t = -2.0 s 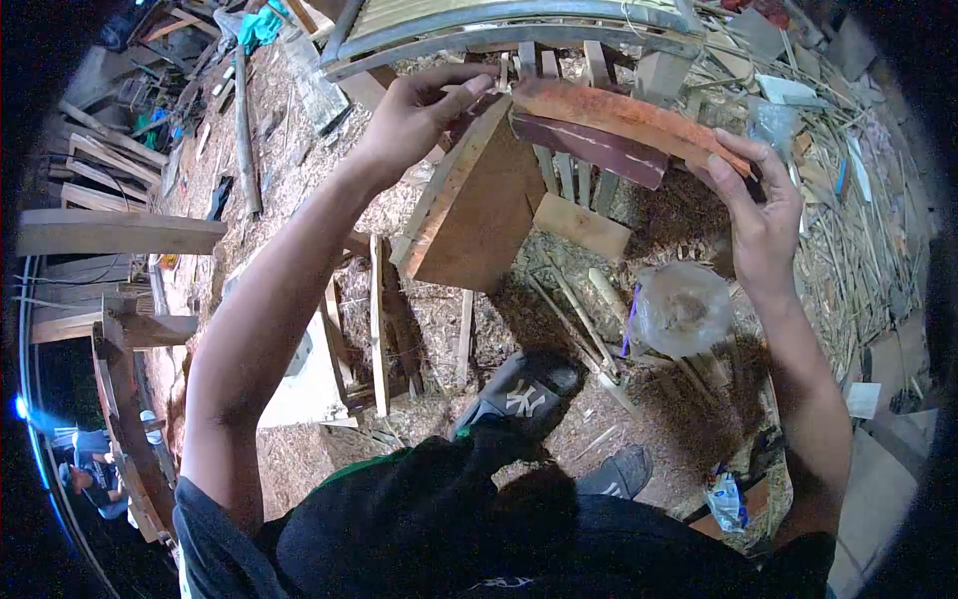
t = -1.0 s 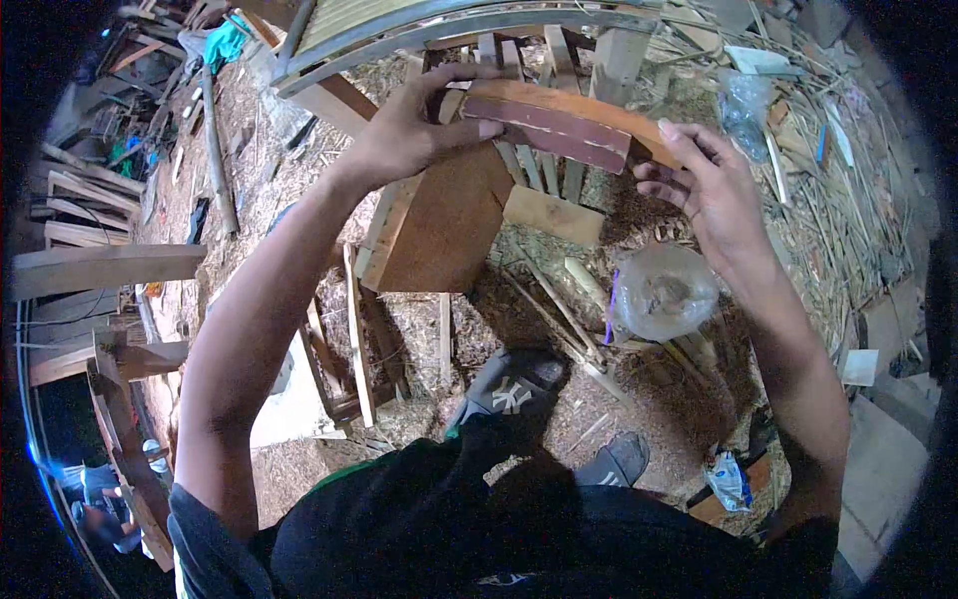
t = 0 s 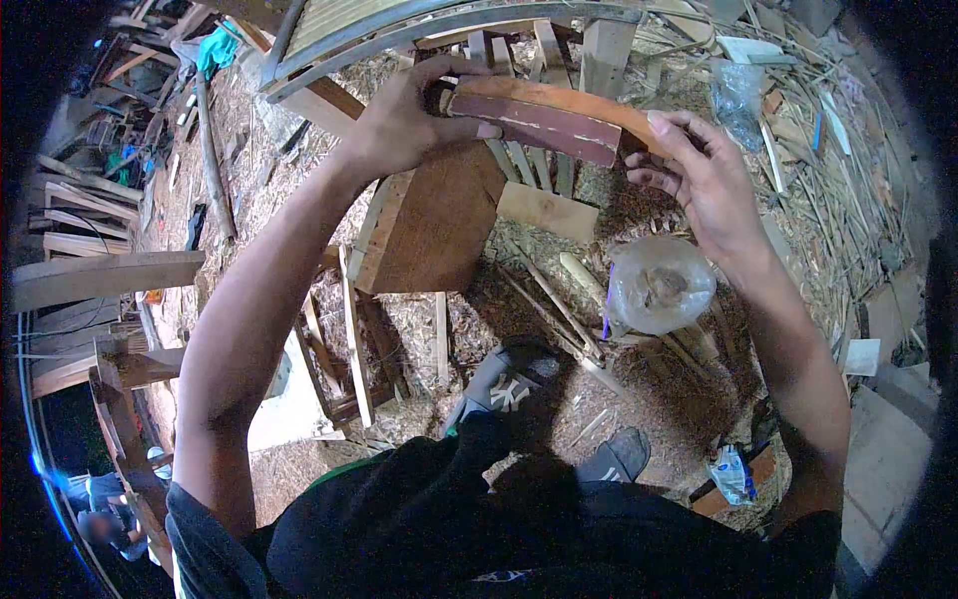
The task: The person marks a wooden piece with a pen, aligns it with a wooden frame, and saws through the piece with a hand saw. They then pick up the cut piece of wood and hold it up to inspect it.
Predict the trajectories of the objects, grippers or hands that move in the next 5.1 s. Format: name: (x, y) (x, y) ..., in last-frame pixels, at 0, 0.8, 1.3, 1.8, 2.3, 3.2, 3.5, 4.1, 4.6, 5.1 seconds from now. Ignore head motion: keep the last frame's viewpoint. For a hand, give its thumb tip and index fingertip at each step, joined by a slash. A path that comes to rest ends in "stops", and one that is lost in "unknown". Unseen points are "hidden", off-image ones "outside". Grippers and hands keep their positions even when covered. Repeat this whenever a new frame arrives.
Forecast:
orange wooden strip: (561, 100) (563, 99) (564, 100) (595, 80) (562, 171) (565, 159) (563, 154) (566, 156) (574, 156) (574, 160)
slatted wooden frame: (440, 195) (440, 194) (440, 192) (438, 191) (433, 204) (448, 198) (449, 191) (455, 190) (466, 186) (453, 201)
left hand: (489, 130)/(484, 72) (493, 117)/(486, 70) (464, 77)/(477, 68) (435, 63)/(448, 62) (460, 152)/(447, 82) (477, 154)/(475, 97) (478, 148)/(475, 90) (477, 155)/(479, 95) (504, 152)/(503, 88) (502, 161)/(500, 95)
right hand: (660, 114)/(642, 121) (663, 114)/(645, 116) (676, 116)/(655, 112) (718, 126)/(706, 107) (653, 219)/(654, 194) (644, 203)/(670, 169) (639, 197)/(663, 164) (634, 192)/(659, 171) (634, 194)/(660, 172) (636, 196)/(650, 169)

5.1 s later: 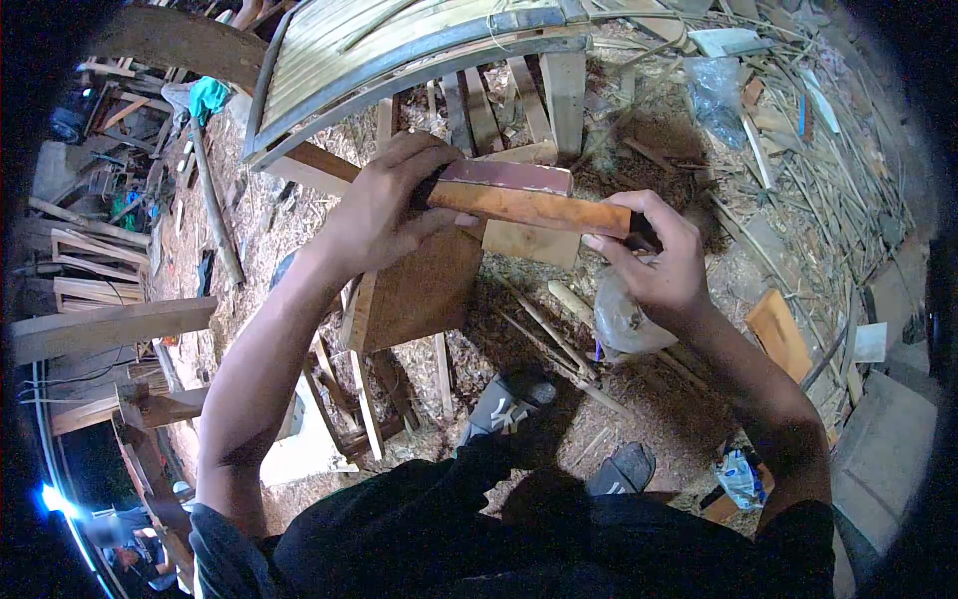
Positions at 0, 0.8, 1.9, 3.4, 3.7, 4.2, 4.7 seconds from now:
orange wooden strip: (530, 208) (483, 266) (493, 318) (492, 345) (493, 327) (563, 314) (563, 307)
slatted wooden frame: (422, 262) (407, 231) (417, 219) (425, 246) (419, 232) (443, 241) (443, 239)
left hand: (463, 218)/(454, 152) (387, 282)/(358, 221) (425, 314)/(409, 291) (410, 325)/(445, 328) (408, 313)/(442, 318) (427, 317)/(458, 319) (422, 319)/(457, 318)
right hand: (596, 234)/(608, 205) (604, 245)/(548, 224) (518, 283)/(515, 292) (526, 325)/(538, 329) (525, 306)/(532, 309) (533, 302)/(542, 311) (550, 280)/(546, 307)

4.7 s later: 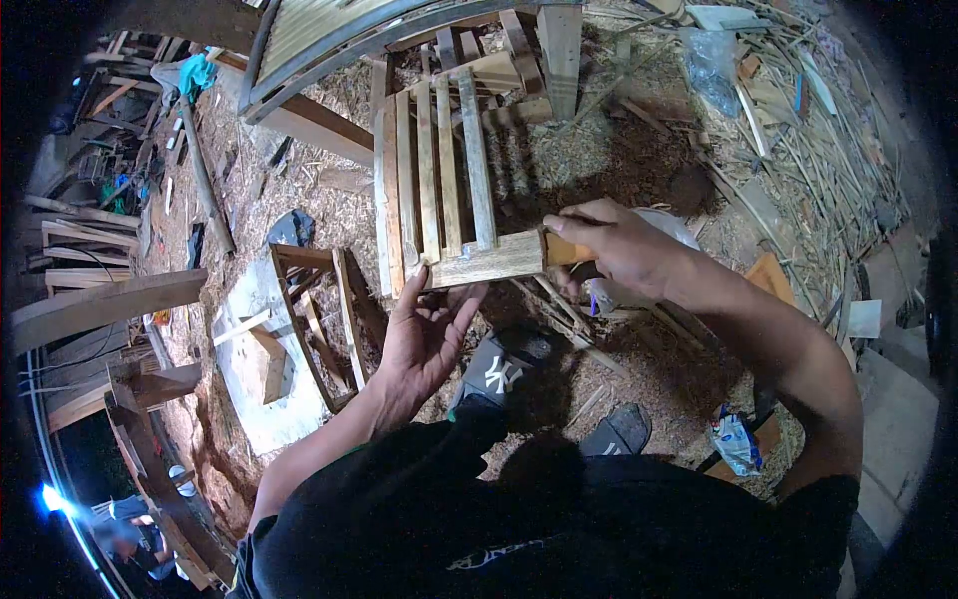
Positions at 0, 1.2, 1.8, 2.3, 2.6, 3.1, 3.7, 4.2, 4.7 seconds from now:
orange wooden strip: (560, 249) (569, 250) (550, 234) (536, 223) (575, 221) (603, 209) (601, 207) (602, 211) (605, 215)
slatted wooden frame: (439, 180) (441, 177) (450, 175) (447, 175) (448, 176) (464, 163) stops
hand saw: hidden hidden (807, 356) (801, 364) (813, 331) (612, 291) (610, 293) (613, 304) (612, 318)
left hand: (416, 262)/(451, 264) (424, 260)/(453, 264) (422, 261)/(455, 261) (422, 266)/(454, 261) (433, 256)/(468, 258) (453, 253)/(488, 252) stops
right hand: (547, 218)/(543, 247) (572, 204)/(559, 239) (779, 386)/(794, 377) (756, 388)/(773, 385) (757, 394)/(767, 391) (629, 429)/(626, 411) (625, 428)/(624, 417) (639, 426)/(636, 420) (635, 451)/(635, 445)

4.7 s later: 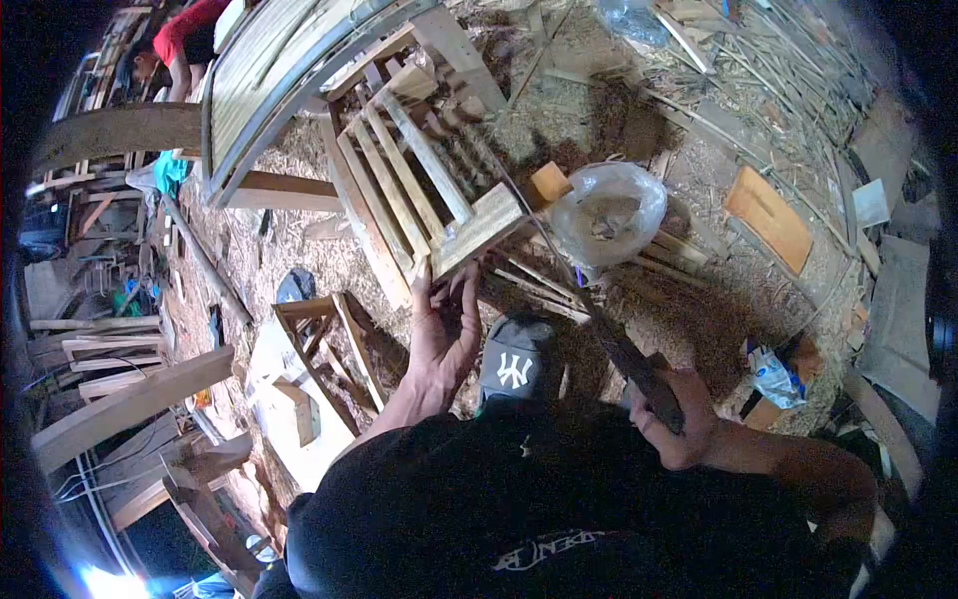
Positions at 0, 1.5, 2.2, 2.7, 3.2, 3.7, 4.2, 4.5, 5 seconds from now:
orange wooden strip: (546, 184) (542, 184) (537, 177) (535, 173) (531, 172) (528, 190) stops
hand saw: (572, 282) (549, 236) (539, 227) (542, 232) (564, 275) (608, 176) (716, 174) (712, 170) (709, 171)
right hand: (634, 411)/(634, 404) (614, 372)/(612, 356) (604, 351)/(606, 350) (603, 363)/(605, 357) (622, 402)/(627, 392) (665, 321)/(657, 299) (720, 237)/(734, 217) (717, 238)/(730, 214) (544, 178)/(539, 179)

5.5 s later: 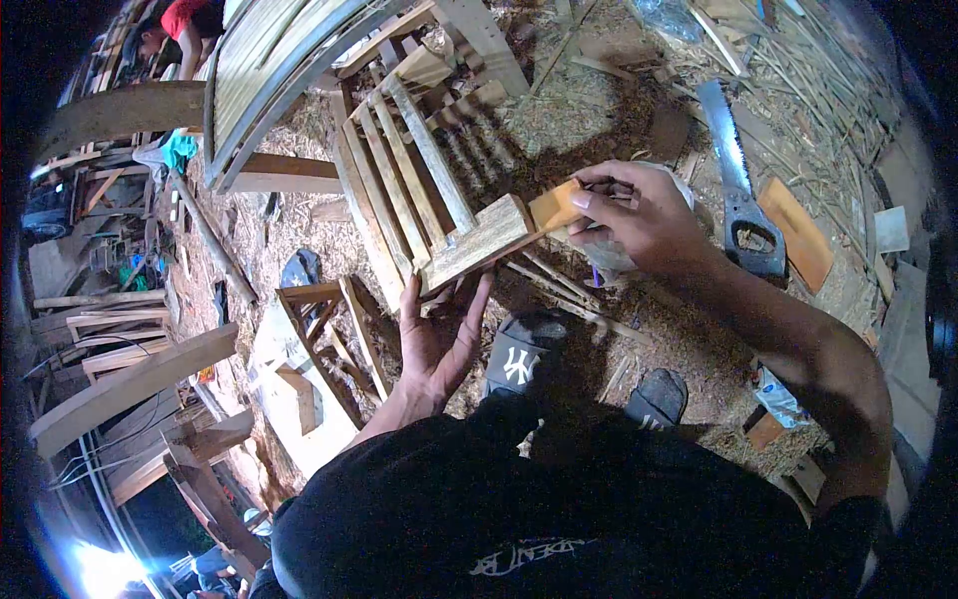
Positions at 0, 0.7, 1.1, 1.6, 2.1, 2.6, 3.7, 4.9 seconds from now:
orange wooden strip: (548, 211) (569, 202) (739, 195) (802, 235) stops
slatted wooden frame: (406, 177) (412, 183) (426, 187) (442, 181) (410, 180) (395, 189) (361, 171) (342, 153)
left hand: (404, 270)/(452, 253) (403, 274)/(451, 264) (413, 274)/(452, 264) (427, 270)/(469, 266) (401, 274)/(447, 269) (360, 290)/(451, 268) (347, 280)/(372, 259) (299, 205)/(319, 194)
right hand: (579, 191)/(571, 187) (661, 175)/(649, 167) (815, 230)/(803, 216) (844, 274)/(840, 272) (771, 199)/(765, 178) (529, 232)/(519, 228) (489, 216)/(476, 222) (397, 138)/(399, 133)

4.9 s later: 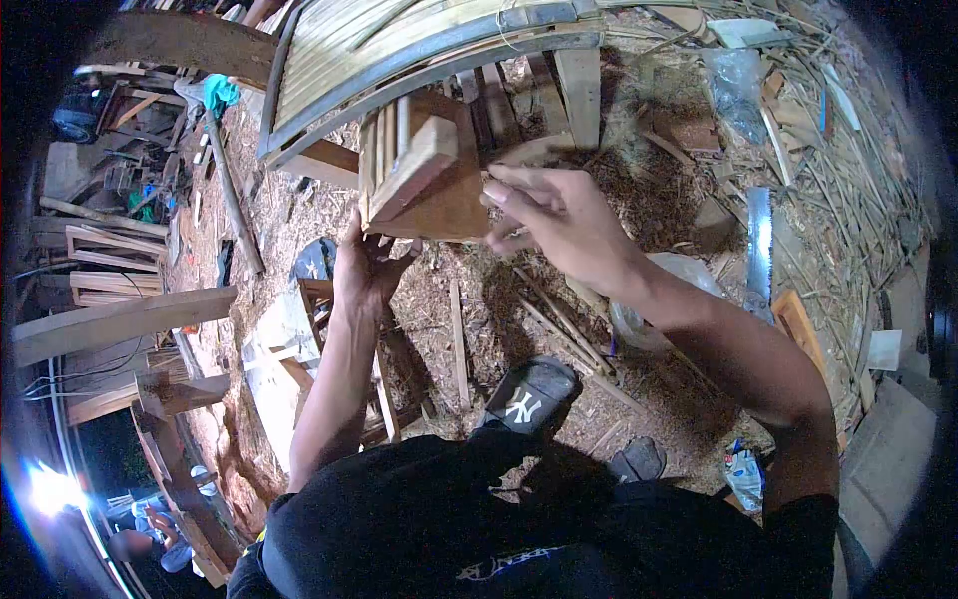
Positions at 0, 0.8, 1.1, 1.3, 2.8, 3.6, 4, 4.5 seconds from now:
orange wooden strip: (804, 332) (804, 332) (804, 332) (804, 332) (804, 332) (804, 332) (804, 332) (805, 354)
slatted wooden frame: (412, 168) (406, 168) (407, 167) (409, 167) (425, 150) (438, 145) stops
hand saw: (759, 270) (759, 270) (759, 270) (759, 270) (751, 293) (741, 323) (813, 445) (820, 427)
left hand: (353, 206)/(375, 200) (348, 220)/(371, 215) (345, 219)/(370, 213) (345, 221)/(369, 213) (610, 227)/(608, 246) (751, 242)/(742, 250) (815, 305)/(809, 298) (801, 366)/(815, 336)
right hand: (496, 189)/(489, 177) (598, 225)/(586, 216) (609, 233)/(595, 223) (613, 235)/(599, 225) (772, 396)/(785, 384) (756, 426)/(777, 407) (817, 488)/(809, 483) (821, 469)/(809, 468)

